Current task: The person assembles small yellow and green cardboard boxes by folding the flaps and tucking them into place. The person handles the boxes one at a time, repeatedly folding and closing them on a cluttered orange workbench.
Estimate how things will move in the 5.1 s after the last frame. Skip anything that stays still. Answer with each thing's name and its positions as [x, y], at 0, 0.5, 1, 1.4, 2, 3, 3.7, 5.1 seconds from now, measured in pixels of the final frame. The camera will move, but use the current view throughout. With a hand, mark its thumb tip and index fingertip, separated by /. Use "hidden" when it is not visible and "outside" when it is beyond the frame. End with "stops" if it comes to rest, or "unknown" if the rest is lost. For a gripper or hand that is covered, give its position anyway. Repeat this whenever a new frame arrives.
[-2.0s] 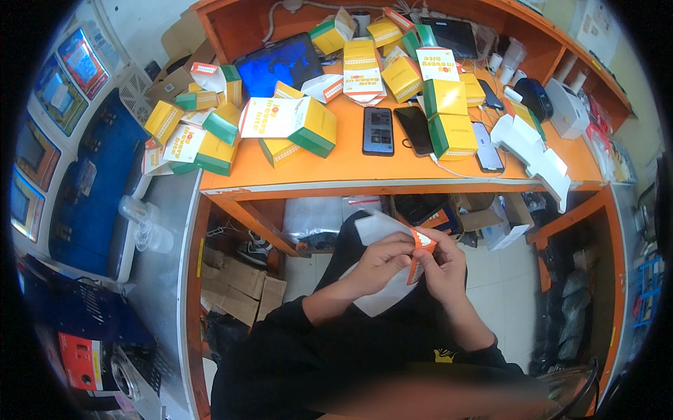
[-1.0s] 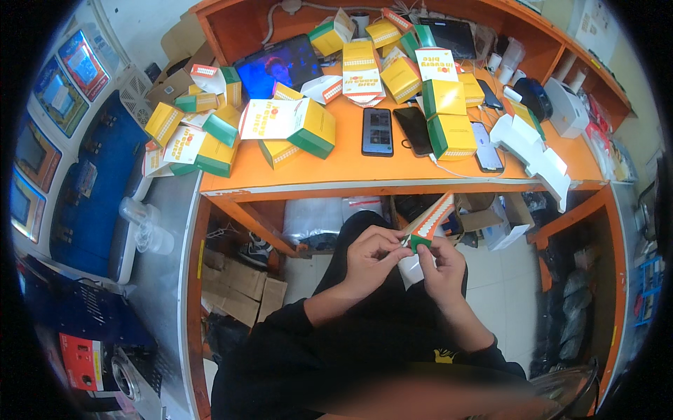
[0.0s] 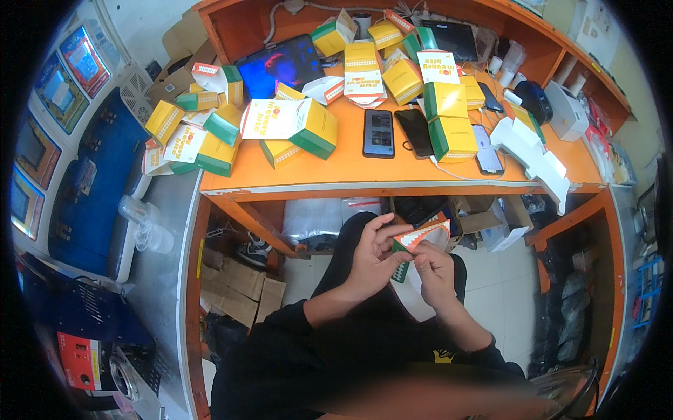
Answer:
yellow and green cardboard box: [419, 257] [389, 283] [413, 221] [416, 222] [185, 85] [205, 92] stops
yellow and green cardboard box: [531, 156] [531, 156] [531, 156] [531, 156] [531, 156] [522, 150] [537, 151] [528, 137]
left hand: [405, 250]/[397, 222] [397, 254]/[397, 246] [397, 282]/[370, 199] [394, 287]/[399, 220] [198, 97]/[183, 81] [287, 183]/[279, 152] [343, 224]/[340, 193] [347, 226]/[344, 196]
right hand: [412, 256]/[407, 255] [415, 258]/[416, 259] [479, 217]/[479, 200] [396, 218]/[405, 183] [497, 141]/[508, 121] [514, 156]/[513, 151] [516, 148]/[523, 145] [530, 133]/[531, 127]

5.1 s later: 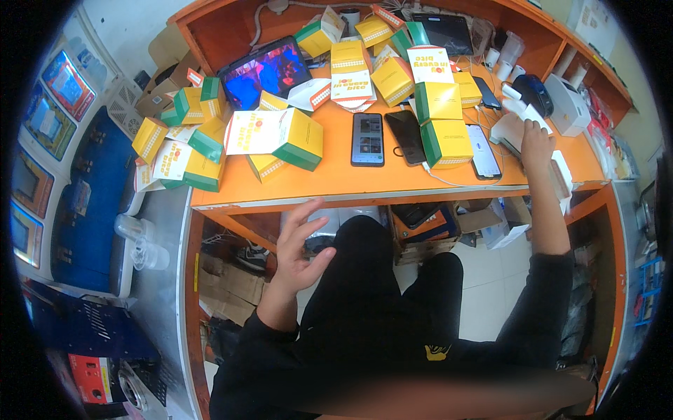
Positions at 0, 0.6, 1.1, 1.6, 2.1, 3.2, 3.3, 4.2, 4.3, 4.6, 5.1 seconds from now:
yellow and green cardboard box: [528, 136] [426, 233] [415, 241] [431, 255] [418, 255] [372, 251] [372, 250] [447, 227] [454, 228] [449, 226] [439, 295]
left hand: [331, 247]/[327, 217] [408, 264]/[416, 227] [390, 261]/[384, 261] [400, 285]/[397, 275] [388, 275]/[386, 260] [388, 273]/[392, 266] [388, 273]/[391, 265] [367, 255]/[372, 230] [371, 258]/[372, 227] [405, 285]/[396, 250] [390, 271]/[383, 273]
right hand: [530, 132]/[531, 126] [423, 260]/[427, 230] [408, 260]/[410, 256] [405, 277]/[408, 269] [408, 276]/[398, 266] [405, 272]/[408, 268] [404, 272]/[408, 268] [441, 274]/[439, 244] [446, 272]/[444, 246] [421, 267]/[411, 258] [418, 263]/[422, 251]

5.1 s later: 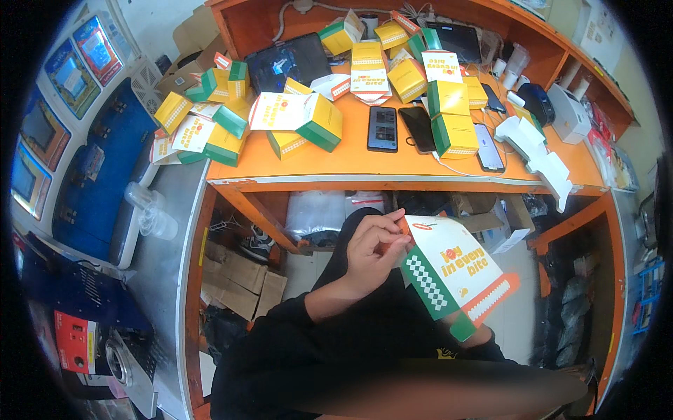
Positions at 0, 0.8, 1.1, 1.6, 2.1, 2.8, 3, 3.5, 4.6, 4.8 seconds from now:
yellow and green cardboard box: [450, 265] [470, 257] [463, 240] [437, 236] [421, 228] [357, 242] [358, 245] [385, 230] [386, 265] [383, 264]
left hand: [404, 241]/[397, 241] [412, 248]/[411, 244] [410, 253]/[410, 241] [390, 235]/[395, 229] [398, 249]/[392, 236] [405, 259]/[402, 239] [394, 252]/[391, 232] [418, 278]/[420, 262] [401, 243]/[402, 234] [402, 242]/[403, 234]

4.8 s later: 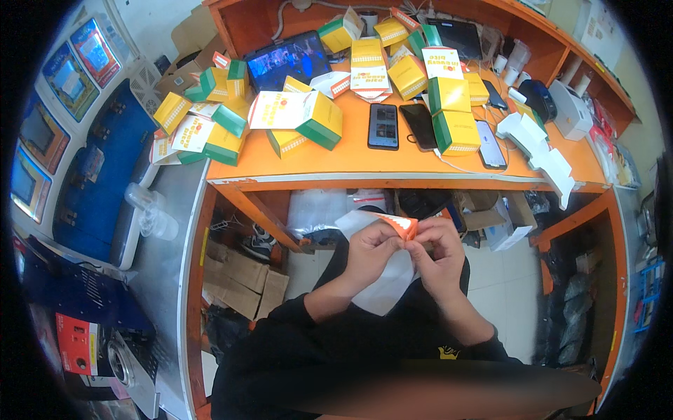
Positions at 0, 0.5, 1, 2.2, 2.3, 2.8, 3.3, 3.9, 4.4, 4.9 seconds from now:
yellow and green cardboard box: [385, 262] [410, 248] [422, 241] [399, 262] [400, 271] [425, 219] [413, 214] [185, 80] [181, 89] [181, 90]
yellow and green cardboard box: [537, 152] [537, 152] [537, 152] [537, 152] [537, 152] [537, 152] [537, 152] [534, 147] [531, 140] [530, 138]
left hand: [404, 241]/[404, 232] [384, 220]/[379, 214] [407, 241]/[407, 236] [390, 230]/[383, 209] [398, 239]/[397, 227] [391, 278]/[371, 192] [396, 290]/[395, 214] [210, 87]/[196, 70] [198, 89]/[182, 79] [188, 97]/[169, 81]
right hand: [412, 242]/[414, 232] [450, 223]/[454, 217] [430, 233]/[429, 227] [436, 241]/[431, 230] [422, 253]/[419, 244] [498, 220]/[495, 201] [394, 227]/[405, 190] [514, 135]/[521, 119] [526, 148]/[527, 146] [528, 147]/[526, 140]

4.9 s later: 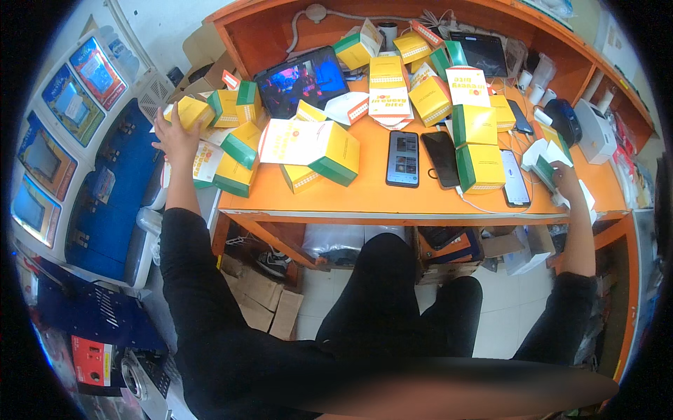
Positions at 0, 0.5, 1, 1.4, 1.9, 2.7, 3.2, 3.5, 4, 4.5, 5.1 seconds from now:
yellow and green cardboard box: [189, 113] [175, 131] stops
yellow and green cardboard box: [554, 166] [556, 167] [438, 239] [438, 254] [452, 269] [422, 276] [406, 263] [417, 254] [412, 267] [415, 264] [417, 239]
left hand: [197, 121]/[176, 104] [213, 114]/[196, 98] [429, 290]/[421, 219] [414, 278]/[415, 267] [426, 289]/[422, 289] [399, 296]/[397, 297] [416, 292]/[408, 274] [405, 276]/[405, 267] [423, 297]/[425, 287] [422, 292]/[428, 283] [390, 273]/[397, 256]
right hand: [552, 176]/[550, 169] [556, 169]/[554, 158] [435, 279]/[432, 254] [446, 269]/[451, 263] [434, 293]/[437, 286] [458, 275]/[458, 259] [440, 286]/[442, 283] [427, 298]/[432, 298] [431, 300]/[437, 300] [425, 304]/[431, 305] [403, 323]/[412, 304]

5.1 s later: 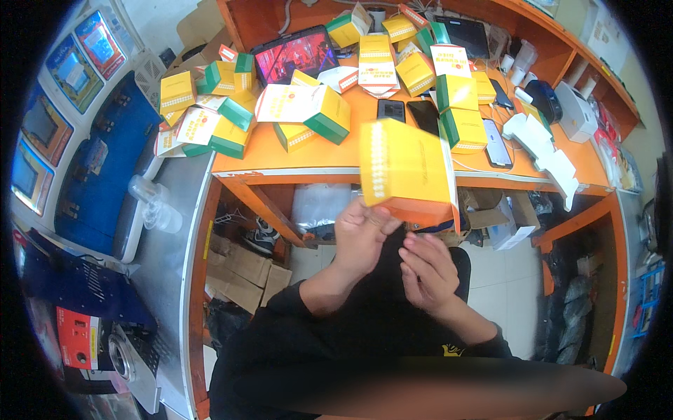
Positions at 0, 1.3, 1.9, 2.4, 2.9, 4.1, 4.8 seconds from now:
yellow and green cardboard box: [410, 173] [470, 251] [471, 239] [440, 224] [389, 218] [359, 239] [402, 245]
left hand: [386, 210]/[391, 195] [422, 240]/[418, 233] [419, 240]/[427, 230] [408, 244]/[408, 227] [403, 220]/[408, 213] [410, 242]/[412, 226] [415, 256]/[416, 247]
right hand: [401, 264]/[409, 241] [451, 239]/[446, 218] [448, 239]/[436, 217] [469, 215]/[470, 207] [420, 246]/[425, 240] [419, 249]/[421, 241] [424, 235]/[421, 222]

